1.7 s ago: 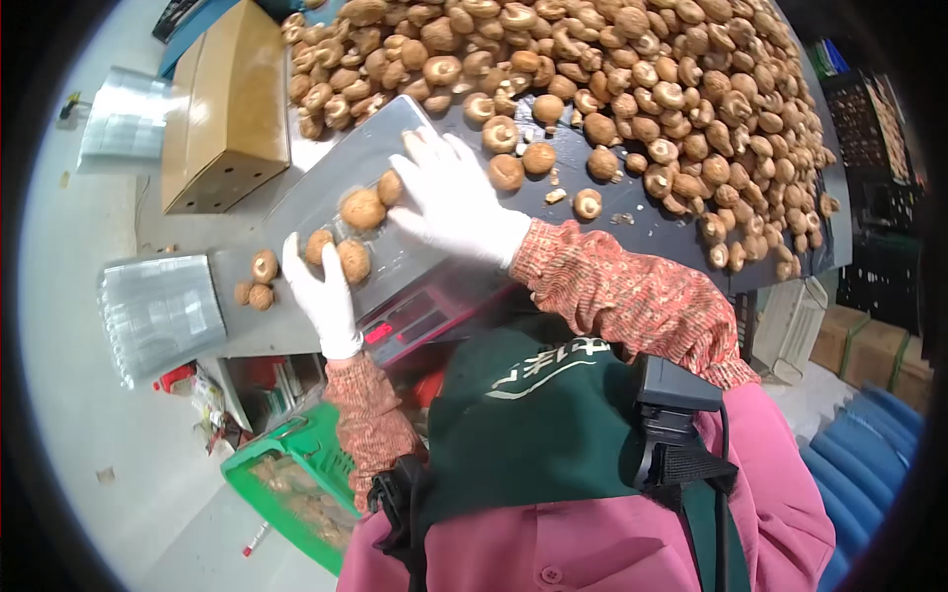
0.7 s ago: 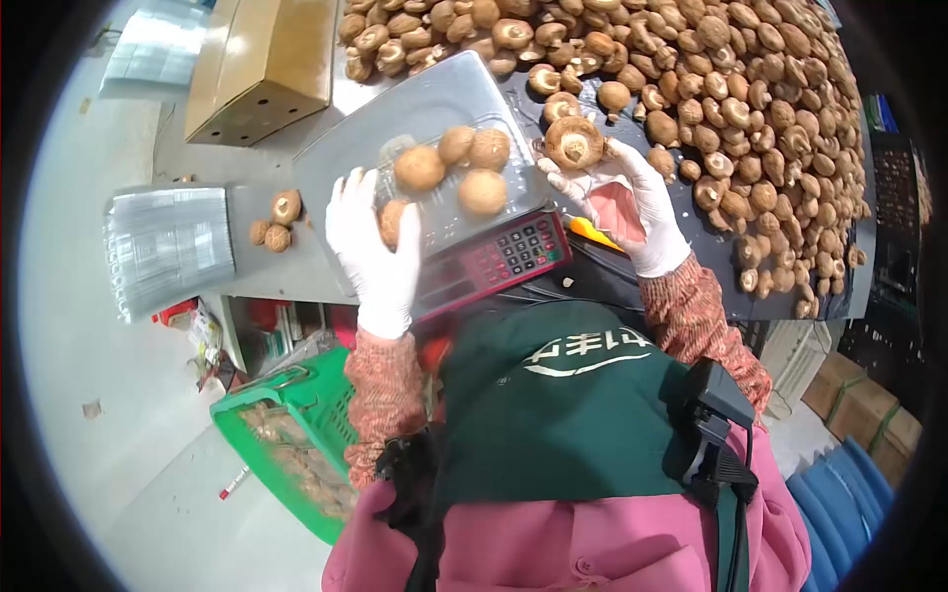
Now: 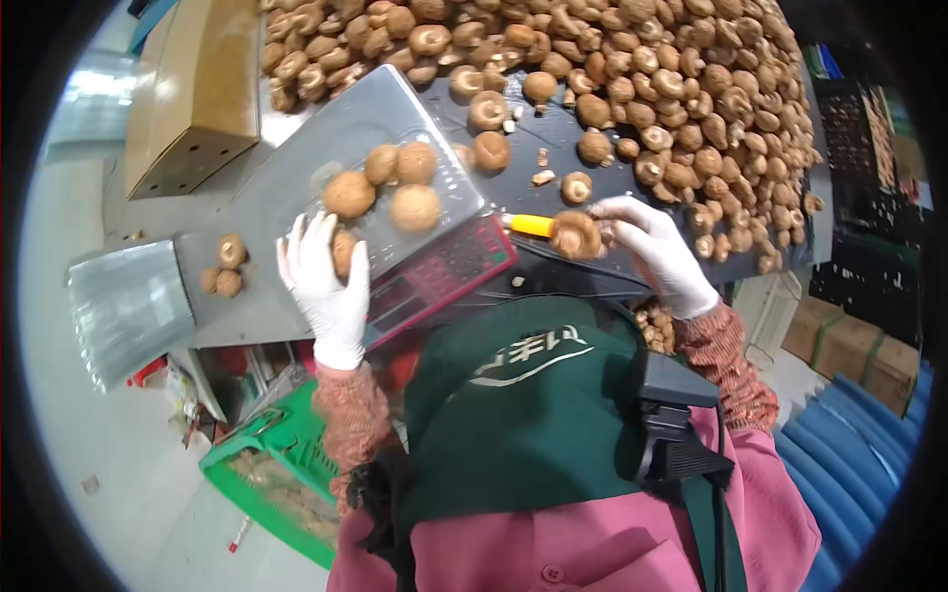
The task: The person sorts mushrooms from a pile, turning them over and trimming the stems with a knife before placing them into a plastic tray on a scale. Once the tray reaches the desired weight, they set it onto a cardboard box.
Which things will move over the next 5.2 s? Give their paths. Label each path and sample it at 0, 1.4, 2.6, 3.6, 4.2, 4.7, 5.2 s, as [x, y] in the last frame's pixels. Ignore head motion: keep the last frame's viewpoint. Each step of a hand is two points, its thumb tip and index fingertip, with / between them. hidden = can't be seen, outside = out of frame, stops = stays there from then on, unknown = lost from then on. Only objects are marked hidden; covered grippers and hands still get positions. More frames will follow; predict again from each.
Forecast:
round cracked-cap mushroom: [344, 252] [366, 248] [374, 242] [337, 255] stops
small cracked-cap mushroom: [576, 186] [580, 210] hidden [375, 242] stops
long-stemmed mushroom: [487, 110] [487, 110] [487, 110] [487, 110] [512, 109] [513, 193] hidden
left hand: [356, 247]/[335, 216] [587, 239]/[588, 181] [395, 254]/[356, 225] [329, 259]/[298, 236] [395, 237]/[370, 198] [490, 249]/[449, 172] [410, 247]/[383, 202]
right hand: [614, 224]/[594, 215] [609, 191]/[573, 210] [451, 204]/[450, 165] [545, 147]/[542, 131] [552, 85]/[504, 98] [536, 156]/[507, 185] [647, 262]/[649, 231]

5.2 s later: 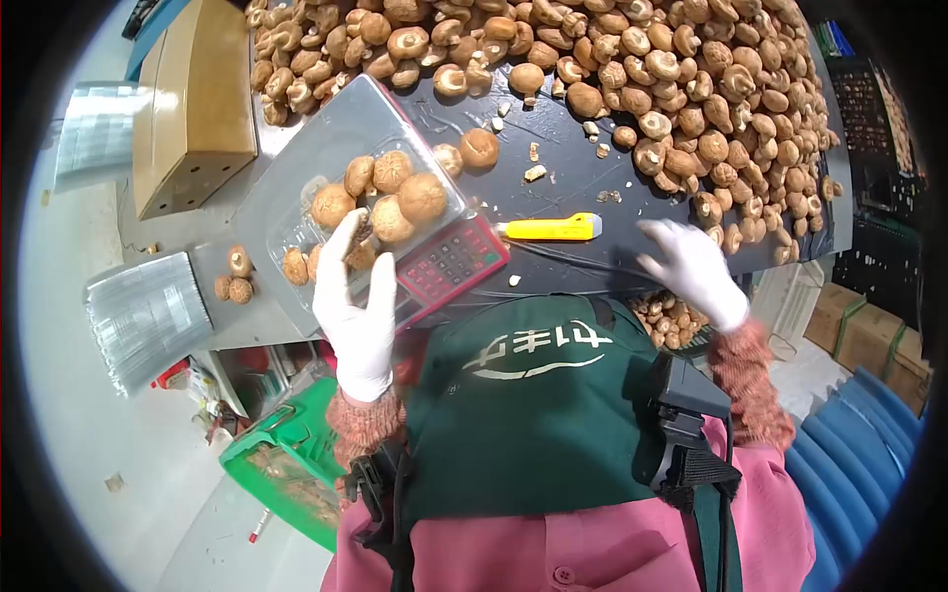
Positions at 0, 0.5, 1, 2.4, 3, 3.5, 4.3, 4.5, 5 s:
smooth brown mushroom: [477, 148] [617, 235] [718, 320] hidden hidden hidden hidden hidden hidden
small tan mushroom: [446, 160] [466, 140] hidden hidden hidden hidden hidden hidden hidden
small brown mushroom: hidden hidden hidden [639, 262] [632, 250] [635, 244] [590, 302] [588, 303] [565, 317]
large tan mushroom: hidden hidden hidden [713, 195] [721, 217] [708, 222] [646, 260] [641, 266] [623, 268]
left hand: [384, 259]/[355, 217] [375, 272]/[351, 233] [403, 241]/[388, 193] [662, 282]/[673, 250] [662, 266]/[666, 237] [671, 260]/[669, 234] [640, 282]/[657, 249] [636, 290]/[658, 246] [626, 306]/[625, 227]
right hand: [645, 258]/[646, 225] [470, 156]/[469, 125] [713, 303]/[719, 279] [714, 202]/[731, 192] [745, 228]/[729, 215] [736, 229]/[716, 208] [644, 300]/[688, 232] [650, 292]/[689, 257] [644, 302]/[678, 281]

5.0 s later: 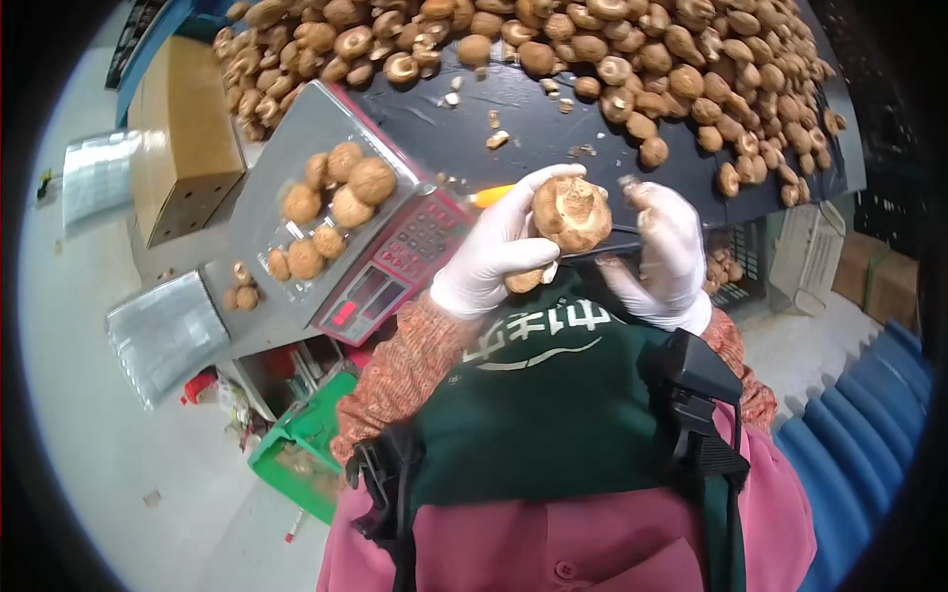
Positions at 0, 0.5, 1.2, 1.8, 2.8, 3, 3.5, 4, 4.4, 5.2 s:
small brown mushroom: [279, 263] [279, 263] [279, 263] [279, 263] [279, 263] [279, 263] [276, 276] [272, 283] [269, 289] [277, 281]
small brown mushroom: [523, 277] [396, 309] [312, 294] [262, 285] [262, 272] stops
large tan mushroom: [572, 213] [342, 264] [279, 227] [277, 232] [277, 232] [277, 232] [278, 236] [278, 239] [286, 236] [286, 236]
left hand: [562, 250]/[572, 171] [322, 305]/[318, 232] [286, 240]/[261, 221] [229, 312]/[226, 292] [286, 307]/[246, 322] [273, 302]/[233, 312] [289, 275]/[243, 277] [290, 284]/[248, 279] [286, 308]/[237, 294] [292, 251]/[255, 247]
right hand: [605, 249]/[627, 215] [603, 222]/[599, 214] [580, 222]/[566, 212] [563, 216]/[545, 211] [519, 223]/[494, 229] [501, 225]/[471, 230] [288, 282]/[259, 280] [289, 290]/[256, 278] [310, 218]/[257, 204] [313, 214]/[266, 205]

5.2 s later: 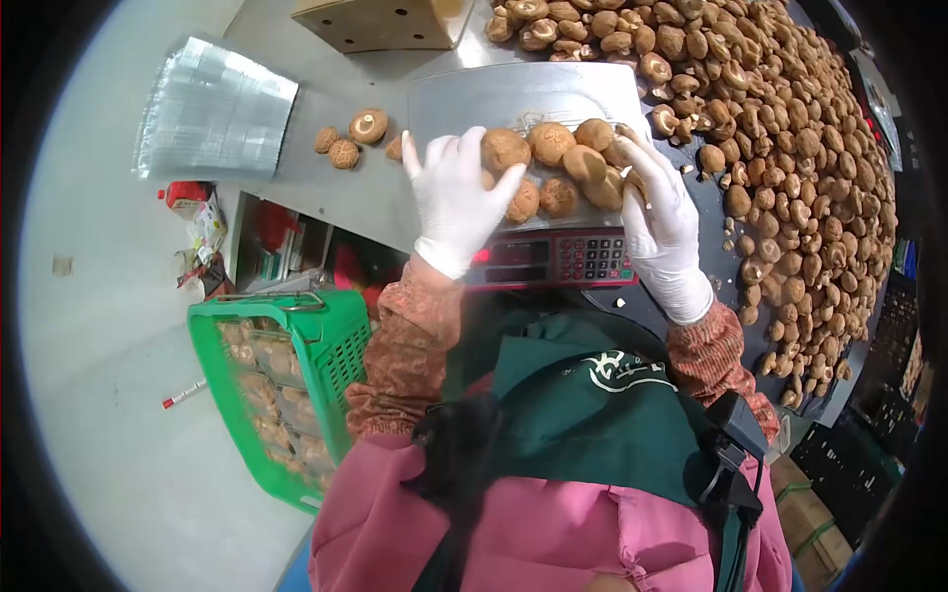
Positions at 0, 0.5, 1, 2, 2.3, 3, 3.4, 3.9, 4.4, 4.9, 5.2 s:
clear plastic tray: [548, 170] [548, 170] [548, 170] [548, 170] [548, 170] [548, 170] [546, 172] outside outside stops
round brown mushroom: [551, 144] [551, 144] [551, 144] [551, 144] [551, 144] [551, 144] [543, 135] outside hidden hidden hidden
small oval mushroom: [594, 135] [594, 135] [594, 135] [594, 135] [594, 135] [594, 135] [591, 131] outside hidden hidden hidden
speckled brown mushroom: [618, 149] [618, 149] [618, 149] [618, 149] [618, 149] [618, 149] [618, 146] outside hidden hidden hidden
pale tan mushroom: [603, 188] [603, 188] [603, 188] [603, 188] [603, 188] [603, 188] [594, 183] outside hidden hidden hidden
round cracked-cap mushroom: [520, 200] [520, 200] [520, 200] [520, 200] [520, 200] [520, 200] [504, 189] [369, 7] hidden hidden hidden
small brown mushroom: [477, 181] [481, 181] [479, 185] [494, 173] [494, 173] [494, 173] [467, 176] [338, 0] hidden hidden hidden
small cracked-cap mushroom: [557, 197] [557, 197] [557, 197] [557, 197] [557, 197] [557, 197] [548, 191] [406, 4] hidden hidden hidden
round brown mushroom: [634, 188] [639, 189] [642, 184] [643, 188] [643, 188] [643, 188] [631, 174] outside outside hidden hidden
large tan mushroom: [504, 149] [504, 149] [504, 149] [504, 149] [504, 149] [504, 149] [494, 145] outside hidden hidden hidden
smooth tan mushroom: [584, 163] [584, 163] [584, 163] [584, 163] [584, 163] [584, 163] [568, 164] outside hidden hidden hidden
left hand: [516, 171]/[484, 131] [500, 177]/[480, 126] [495, 188]/[489, 157] [448, 140]/[449, 117] [570, 149]/[572, 97] [456, 212]/[450, 198] [454, 203]/[450, 194] [331, 31]/[332, 26] [212, 37]/[182, 31] [166, 134]/[162, 139] [169, 89]/[156, 105]
right hand: [631, 188]/[622, 141] [671, 208]/[672, 167] [641, 225]/[635, 187] [763, 294]/[764, 272] [751, 339]/[755, 322] [679, 213]/[671, 198] [649, 190]/[648, 188] outside outside [725, 128]/[707, 114] [780, 317]/[773, 297]

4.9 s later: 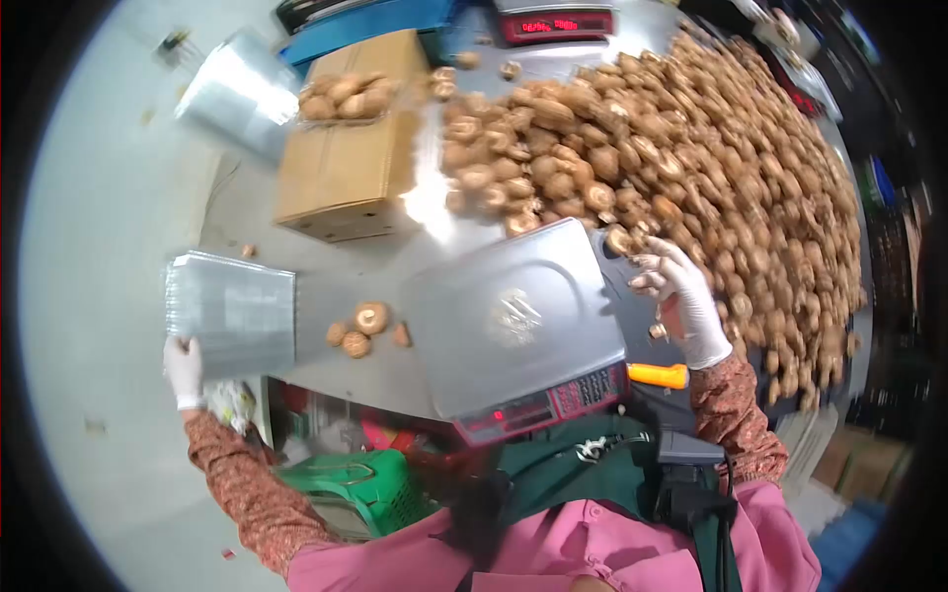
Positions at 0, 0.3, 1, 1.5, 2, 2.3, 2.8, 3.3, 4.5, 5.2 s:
clear plastic tray: hidden [239, 309] [565, 328] stops
small round mushroom: hidden hidden [751, 369] [762, 379] [744, 398] [746, 401] [745, 416] [735, 415] [681, 407] hidden
dark brown mushroom: hidden hidden [780, 391] [780, 391] [770, 384] [764, 385] [763, 394] [751, 397] [705, 382] [563, 315]
round tan mushroom: hidden hidden hidden hidden hidden hidden [811, 384] [799, 382] [782, 371] [603, 321]
left hand: [190, 341]/[187, 344] [190, 317]/[183, 332] [641, 380]/[655, 360] [752, 388]/[744, 380] [752, 394]/[750, 380] [754, 396]/[753, 388] [764, 403]/[759, 393] [757, 399]/[751, 390] [714, 383]/[703, 354] [560, 313]/[550, 302]
right hand: [662, 259]/[646, 241] [756, 366]/[747, 348] [741, 377]/[760, 364] [764, 389]/[761, 367] [765, 392]/[778, 385] [775, 396]/[767, 383] [769, 404]/[769, 384] [787, 391]/[794, 388] [794, 386]/[778, 365] [619, 341]/[620, 314]

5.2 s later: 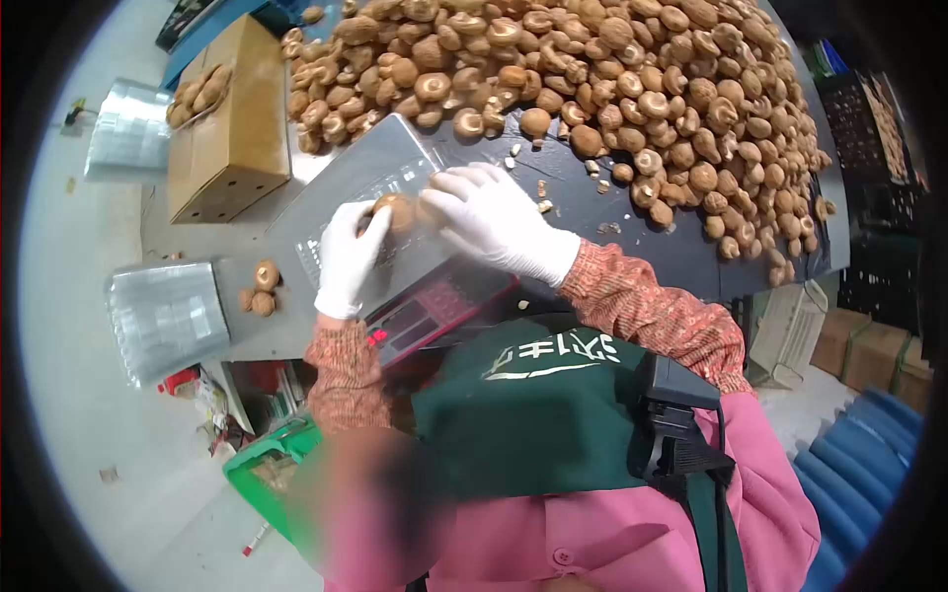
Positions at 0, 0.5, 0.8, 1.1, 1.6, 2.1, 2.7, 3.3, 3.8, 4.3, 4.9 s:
dark brown mushroom: [393, 215] [390, 212] [393, 227] [416, 243] [416, 244] [399, 251] [616, 266] hidden hidden hidden hidden
round tan mushroom: [431, 209] [448, 217] stops
light brown mushroom: hidden hidden hidden hidden [644, 165] [447, 185] [425, 186] stops
golden brown mushroom: hidden hidden hidden hidden hidden hidden [649, 185] [668, 183] [664, 221] [651, 225] [597, 236]
white-stemmed brown mushroom: hidden hidden hidden hidden hidden hidden hidden hidden [683, 204] [669, 209] [646, 200]
left hand: [384, 213]/[379, 206] [401, 229]/[372, 190] [404, 247]/[386, 210] [420, 264]/[405, 224] [429, 271]/[385, 225] [421, 266]/[381, 235] [529, 290]/[486, 216] [575, 253]/[593, 216] [636, 258]/[637, 204] [632, 262]/[620, 214] [589, 279]/[567, 222]
right hand: [453, 226]/[438, 195] [579, 215]/[575, 187] [600, 217]/[599, 190] [664, 174]/[665, 162] [643, 170]/[650, 156] [459, 202]/[451, 179] [611, 282]/[607, 243] [654, 198]/[654, 177] [673, 217]/[640, 229] [662, 220]/[685, 209] [674, 202]/[640, 189]

